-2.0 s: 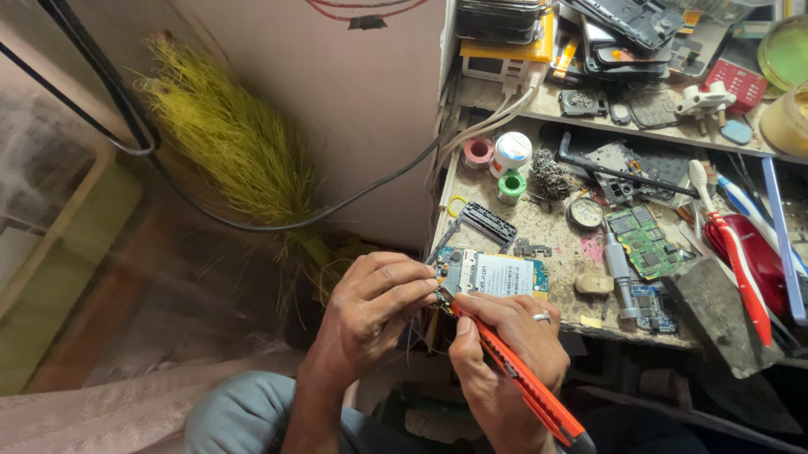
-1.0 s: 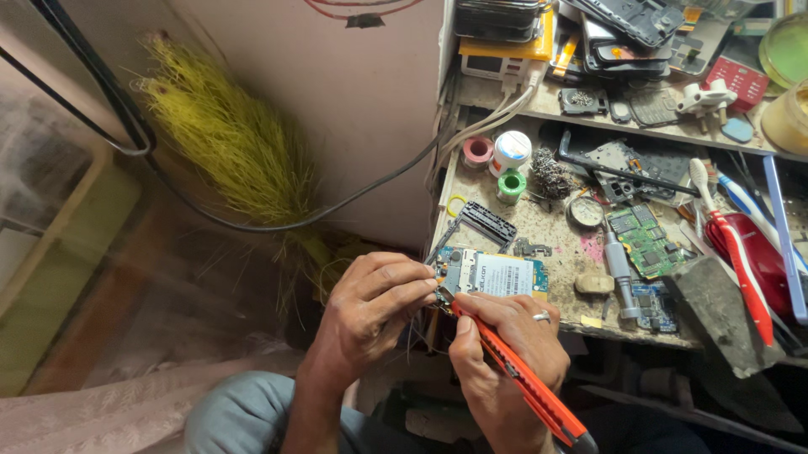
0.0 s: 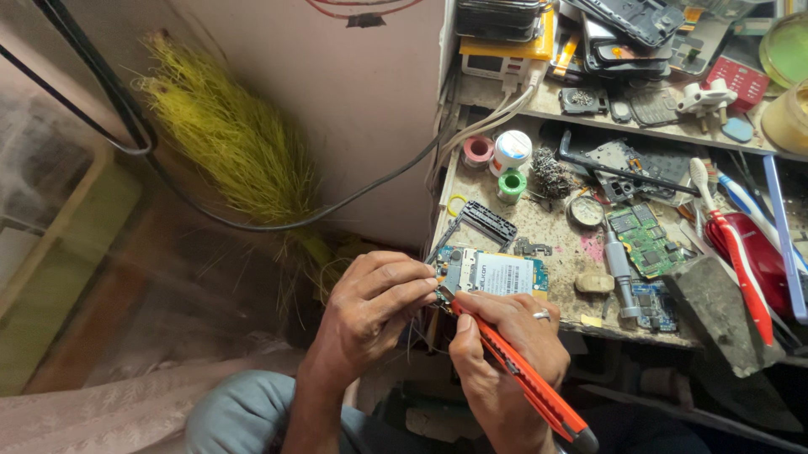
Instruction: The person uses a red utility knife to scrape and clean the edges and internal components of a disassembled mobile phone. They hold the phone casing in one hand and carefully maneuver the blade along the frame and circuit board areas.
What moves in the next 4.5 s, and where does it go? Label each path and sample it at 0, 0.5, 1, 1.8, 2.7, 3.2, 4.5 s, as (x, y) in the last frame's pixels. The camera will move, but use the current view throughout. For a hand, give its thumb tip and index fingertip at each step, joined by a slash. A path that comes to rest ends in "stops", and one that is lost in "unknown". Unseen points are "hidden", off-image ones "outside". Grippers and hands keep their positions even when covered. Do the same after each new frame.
red utility knife: (520, 371) (573, 358) (542, 311) outside (610, 335) (545, 280) (531, 371)
phone circuit board with white label: (492, 274) (497, 282) (493, 279) outside (546, 300) (499, 264) (508, 259)
black phone casing frame: (465, 245) (465, 245) (469, 248) (572, 243) (663, 194) stops
left hand: (431, 300)/(433, 281) (435, 299)/(434, 282) (471, 342)/(426, 240) (540, 307)/(506, 224) (490, 354)/(495, 263) (462, 316)/(452, 244) (457, 314)/(457, 287)
right hand: (466, 317)/(466, 298) (501, 316)/(548, 270) (506, 320)/(526, 248) outside (558, 342)/(580, 261) (520, 295)/(518, 224) (487, 322)/(496, 308)

